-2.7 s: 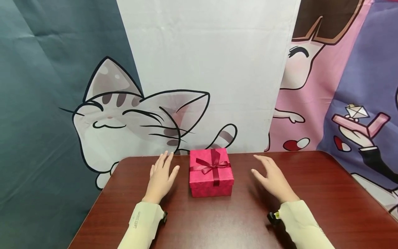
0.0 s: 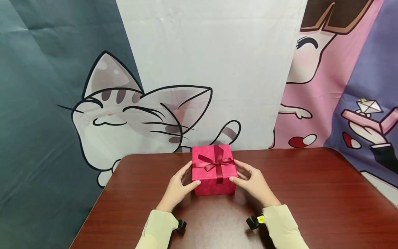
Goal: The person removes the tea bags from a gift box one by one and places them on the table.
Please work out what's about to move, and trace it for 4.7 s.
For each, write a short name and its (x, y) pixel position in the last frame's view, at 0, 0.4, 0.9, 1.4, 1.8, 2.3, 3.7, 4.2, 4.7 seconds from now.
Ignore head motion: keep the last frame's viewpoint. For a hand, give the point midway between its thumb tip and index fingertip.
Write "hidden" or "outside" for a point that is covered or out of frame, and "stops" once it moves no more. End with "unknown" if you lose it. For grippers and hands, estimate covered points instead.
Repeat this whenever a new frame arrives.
pink gift box lid with ribbon bow: (213, 164) (214, 163) (213, 159) (205, 158) (194, 159) (178, 160) (166, 176) stops
left hand: (196, 171) (195, 170) (193, 167) (181, 160) (170, 159) (153, 160) (144, 176) (145, 175) (147, 174)
right hand: (231, 170) (232, 169) (231, 166) (223, 167) (215, 169) (196, 170) (179, 181) stops

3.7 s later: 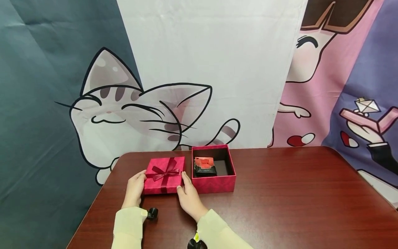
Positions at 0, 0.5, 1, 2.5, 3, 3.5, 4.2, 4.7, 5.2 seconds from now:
left hand: (143, 175) (144, 173) (146, 172) (184, 163) (194, 170) unknown
right hand: (178, 179) (179, 179) (179, 181) (213, 158) (211, 156) (212, 159) (211, 158) (210, 159) (210, 162)

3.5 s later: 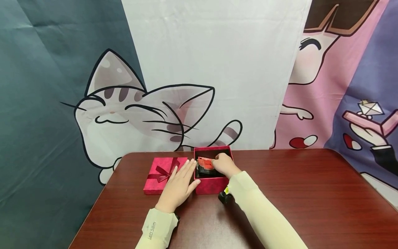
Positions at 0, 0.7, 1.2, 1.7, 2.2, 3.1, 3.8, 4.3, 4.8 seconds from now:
red and black tea bag: (206, 166) (206, 166) (206, 166) (206, 166) (206, 165) (206, 161) (211, 160) (214, 173) (216, 191)
right hand: (214, 160) (213, 159) (212, 160) (212, 163) (210, 163) (211, 158) (221, 160) (224, 172) (225, 189)

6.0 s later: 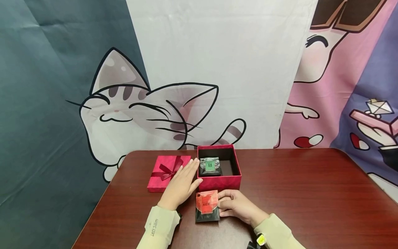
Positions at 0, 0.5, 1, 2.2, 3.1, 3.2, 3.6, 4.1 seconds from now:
right hand: (215, 205) (212, 207) (212, 205) (225, 173) (217, 158) stops

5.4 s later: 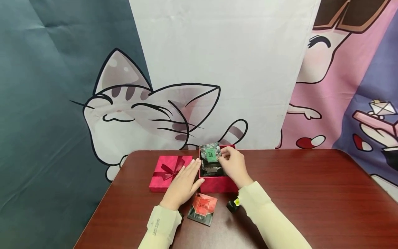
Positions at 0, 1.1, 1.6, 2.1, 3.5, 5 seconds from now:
green and black tea bag: (211, 156) (223, 184) (228, 209) (230, 212) (228, 209) (228, 209)
right hand: (220, 156) (236, 187) (240, 212) (241, 213) (234, 176) (217, 161)

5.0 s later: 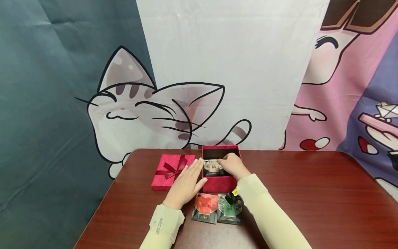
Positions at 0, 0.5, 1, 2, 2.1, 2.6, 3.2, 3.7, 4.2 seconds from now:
beige and black tea bag: (214, 167) (213, 167) (212, 166) (213, 164) (213, 164) (213, 162) (222, 158) (236, 165) (246, 189)
right hand: (220, 161) (220, 160) (219, 162) (219, 163) (219, 163) (221, 160) (235, 158) (248, 166) (258, 190)

